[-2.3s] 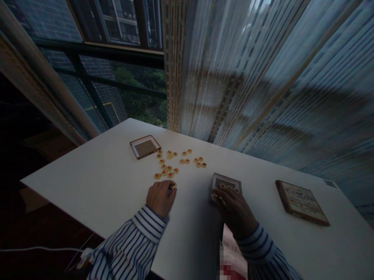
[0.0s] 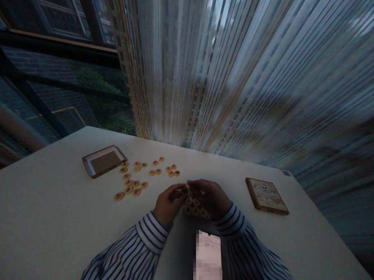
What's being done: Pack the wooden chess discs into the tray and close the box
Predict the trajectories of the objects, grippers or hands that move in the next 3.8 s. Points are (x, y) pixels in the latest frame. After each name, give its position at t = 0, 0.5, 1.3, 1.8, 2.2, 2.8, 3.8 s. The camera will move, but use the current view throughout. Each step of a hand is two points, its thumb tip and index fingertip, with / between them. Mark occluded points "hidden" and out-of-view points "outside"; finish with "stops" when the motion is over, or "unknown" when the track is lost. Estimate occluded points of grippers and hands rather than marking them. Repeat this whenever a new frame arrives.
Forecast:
wooden chess disc with black character: (185, 190) (187, 191) (195, 193) hidden hidden hidden hidden
left hand: (187, 195)/(185, 186) (185, 190)/(185, 186) (185, 190)/(185, 187) (177, 187)/(179, 185) (177, 188)/(180, 186) stops
right hand: (190, 188)/(186, 187) (191, 190)/(185, 188) (187, 195)/(184, 188) (192, 191)/(190, 187) (191, 193)/(189, 190) (190, 193)/(190, 195) (190, 195)/(190, 196)

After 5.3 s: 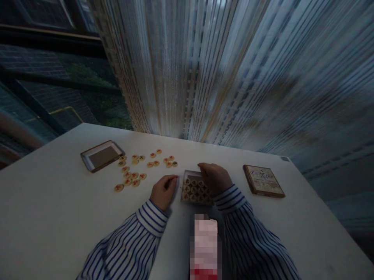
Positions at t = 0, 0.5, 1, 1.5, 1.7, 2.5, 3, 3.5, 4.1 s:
wooden chess disc with black character: (175, 164) (175, 164) (174, 163) (174, 162) (174, 163) (179, 157) (188, 157) (191, 158) (194, 158)
left hand: (176, 179)/(178, 178) (177, 181)/(178, 178) (173, 166)/(175, 162) (177, 164)/(179, 159) (175, 165)/(179, 160) (180, 159)/(181, 153) (191, 159)/(189, 153) stops
right hand: (202, 168)/(198, 166) (206, 167)/(201, 162) (191, 164)/(188, 161) (198, 161)/(194, 159) (198, 161)/(195, 159) (197, 161)/(194, 159) (194, 157)/(192, 155) (193, 157)/(191, 157) (197, 157)/(193, 157)

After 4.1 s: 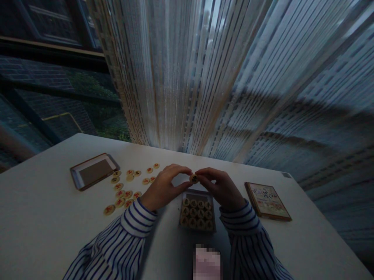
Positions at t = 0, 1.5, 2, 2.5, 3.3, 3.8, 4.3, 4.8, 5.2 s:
wooden chess disc with black character: (194, 179) (197, 182) (198, 183) (194, 186) (189, 192) hidden hidden hidden hidden
left hand: (190, 183)/(191, 173) (191, 184)/(192, 177) (181, 186)/(182, 182) (176, 193)/(179, 189) stops
right hand: (198, 178)/(194, 177) (197, 189)/(194, 182) (200, 188)/(196, 182) (196, 191)/(192, 188) (190, 195)/(188, 191) stops

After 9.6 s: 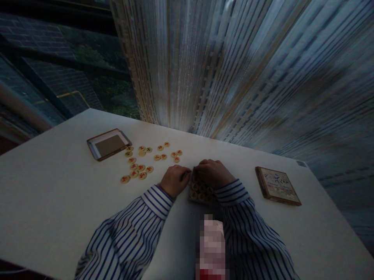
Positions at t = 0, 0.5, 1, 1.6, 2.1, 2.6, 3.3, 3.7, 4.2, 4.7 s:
left hand: (188, 174)/(191, 173) (188, 174)/(191, 173) (188, 174)/(191, 173) (189, 175)/(191, 172) (190, 202)/(190, 184) (188, 198)/(191, 186) (186, 197)/(190, 187) (185, 197)/(189, 188) (181, 192)/(184, 191) (178, 190)/(181, 185)
right hand: (200, 173)/(195, 173) (199, 174)/(195, 173) (201, 173)/(196, 172) (218, 172)/(215, 168) (225, 194)/(221, 186) (223, 195)/(218, 187) (222, 195)/(217, 187) (222, 195)/(218, 187) (222, 194)/(218, 187) (226, 193)/(221, 186)

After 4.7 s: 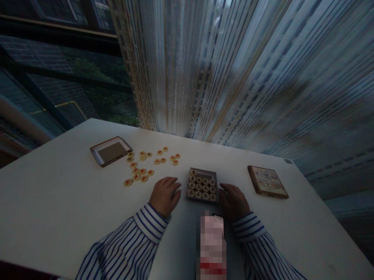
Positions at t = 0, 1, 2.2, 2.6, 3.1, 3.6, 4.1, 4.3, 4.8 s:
left hand: (178, 190)/(181, 186) (177, 195)/(179, 186) (167, 204)/(165, 212) (168, 204)/(168, 208) (161, 198)/(164, 195) (137, 165)/(139, 162) (126, 164)/(129, 160) stops
right hand: (222, 191)/(218, 185) (222, 193)/(218, 187) (222, 195)/(222, 195) (214, 196)/(216, 197) (206, 190)/(205, 189) (187, 180)/(184, 172) (162, 166)/(161, 160) (155, 161)/(155, 155) (149, 158)/(148, 151)

